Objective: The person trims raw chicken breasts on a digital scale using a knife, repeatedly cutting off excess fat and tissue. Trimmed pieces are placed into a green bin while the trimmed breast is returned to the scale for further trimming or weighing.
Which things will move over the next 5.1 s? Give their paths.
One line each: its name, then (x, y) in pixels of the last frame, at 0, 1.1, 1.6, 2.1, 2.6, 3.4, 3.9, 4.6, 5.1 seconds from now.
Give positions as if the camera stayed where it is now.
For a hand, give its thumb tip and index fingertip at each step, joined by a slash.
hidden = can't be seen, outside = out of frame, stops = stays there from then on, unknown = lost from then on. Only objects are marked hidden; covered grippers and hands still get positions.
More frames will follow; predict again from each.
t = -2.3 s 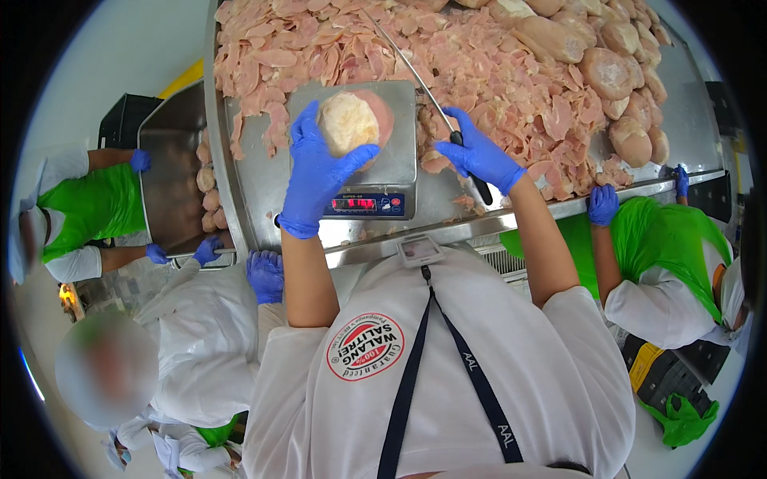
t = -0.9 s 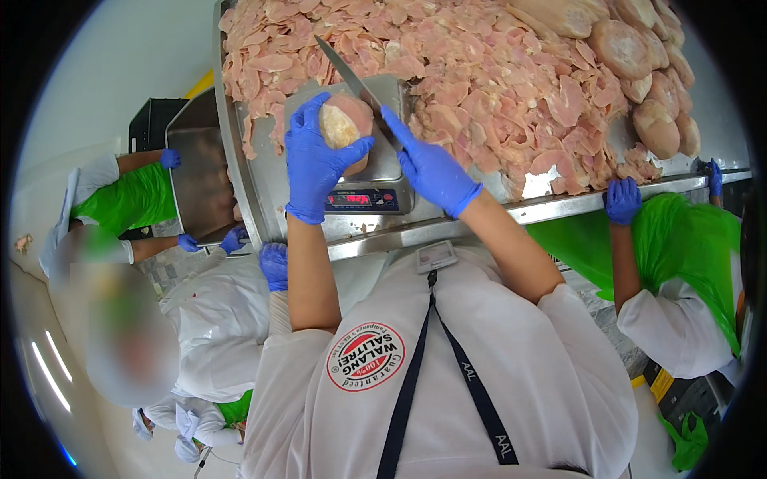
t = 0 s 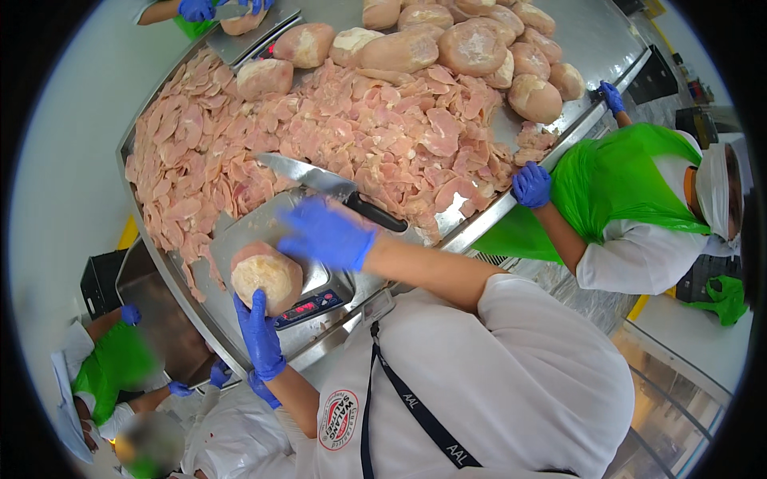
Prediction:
large black-handled knife: (336, 188) (336, 188) (336, 188) (336, 188) (311, 188) (312, 173) (267, 255) (242, 259) (238, 235)
large oblong meat piece: (398, 53) (386, 67) (378, 138) (266, 246) (259, 270) (280, 267) (280, 264) (284, 260) (280, 255)
left hand: (255, 290)/(246, 275) (272, 188)/(284, 167) (359, 128)/(354, 118) (268, 229)/(237, 213) (253, 276)/(231, 261) (297, 285)/(271, 268) (296, 263)/(239, 251) (297, 261)/(249, 231) (296, 252)/(252, 225)
right hand: (290, 248)/(284, 204) (393, 39)/(383, 47) (394, 101)/(373, 105) (273, 212)/(266, 209) (332, 215)/(322, 179) (345, 206)/(341, 171) (309, 260)/(299, 210) (283, 257)/(268, 202) (286, 257)/(292, 200)

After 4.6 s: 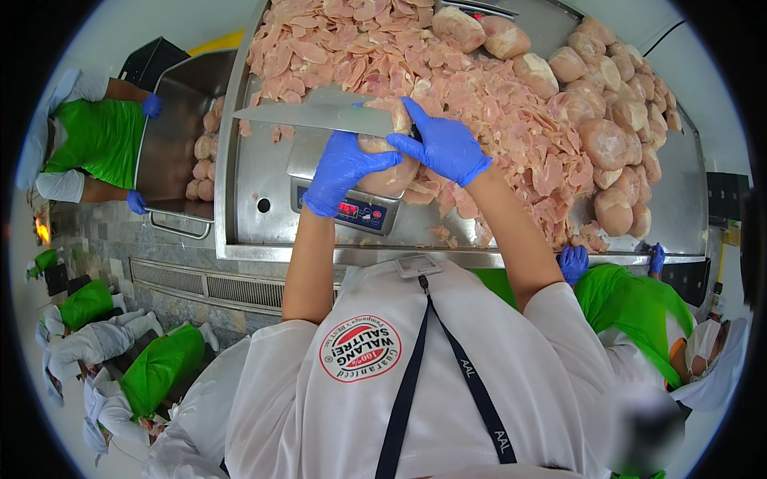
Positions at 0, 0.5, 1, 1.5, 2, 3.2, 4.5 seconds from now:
large black-handled knife: (348, 120) (371, 98) (358, 109) (357, 111) (346, 132) (336, 83) (327, 133)
large oblong meat piece: (387, 150) (389, 143) (379, 152) (372, 148) (382, 131) (385, 141) (362, 133)
bunch of meat trimmings: hidden (410, 121) (403, 124) (406, 137) (396, 159) (368, 87) (381, 124)
left hand: (398, 160)/(373, 107) (404, 153)/(383, 104) (398, 163)/(391, 106) (378, 156)/(362, 100) (384, 164)/(380, 99) (389, 172)/(374, 108) (364, 160)/(346, 105)
right hand: (390, 147)/(409, 102) (397, 148)/(427, 117) (402, 154)/(422, 121) (408, 167)/(415, 123) (400, 166)/(404, 111) (377, 119)/(377, 77) (385, 147)/(371, 99)

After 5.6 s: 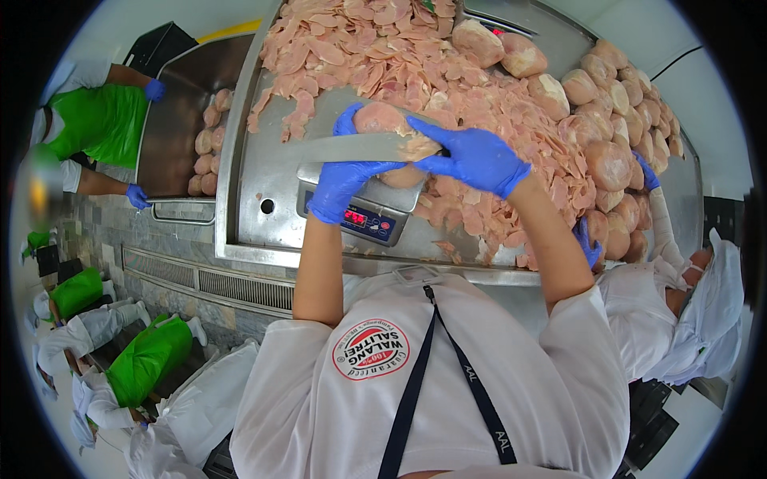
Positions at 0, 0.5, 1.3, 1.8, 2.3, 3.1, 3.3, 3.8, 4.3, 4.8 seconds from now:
large black-handled knife: (360, 148) (360, 129) (379, 108) (376, 140) (373, 134) (359, 126) (359, 78) (428, 96) (414, 114) (442, 87)
large oblong meat piece: (389, 141) (393, 147) (402, 150) (406, 134) (409, 153) (404, 158) (404, 148) (396, 145) (397, 165) (395, 166)
bunch of meat trimmings: (418, 146) (413, 133) (427, 138) (425, 165) (440, 160) (421, 143) (420, 105) hidden hidden hidden
left hand: (403, 158)/(362, 105) (389, 165)/(377, 104) (402, 173)/(386, 112) (405, 169)/(384, 113) (395, 186)/(401, 120) (399, 176)/(399, 119) (392, 164)/(384, 106) (403, 175)/(361, 127) (380, 200)/(374, 140) (375, 190)/(343, 117)
right hand: (418, 167)/(413, 119) (413, 150)/(402, 109) (421, 159)/(428, 119) (420, 179)/(425, 141) (426, 175)/(417, 167) (409, 158)/(406, 147) (411, 119)/(415, 115) (421, 140)/(439, 99) (403, 126)/(410, 78) (434, 121)/(453, 102)

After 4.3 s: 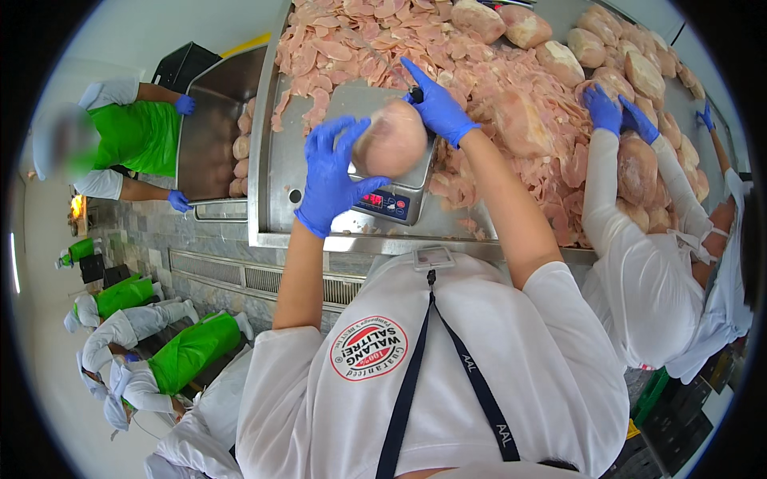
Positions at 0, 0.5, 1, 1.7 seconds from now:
large black-handled knife: (415, 93) (436, 64) (478, 93) (386, 146)
left hand: (386, 177)/(367, 120) (378, 167)/(341, 104) (364, 149)/(314, 92) (397, 152)/(377, 106)
right hand: (405, 106)/(405, 60) (432, 97)/(452, 77) (475, 120)/(486, 100) (419, 177)/(440, 136)

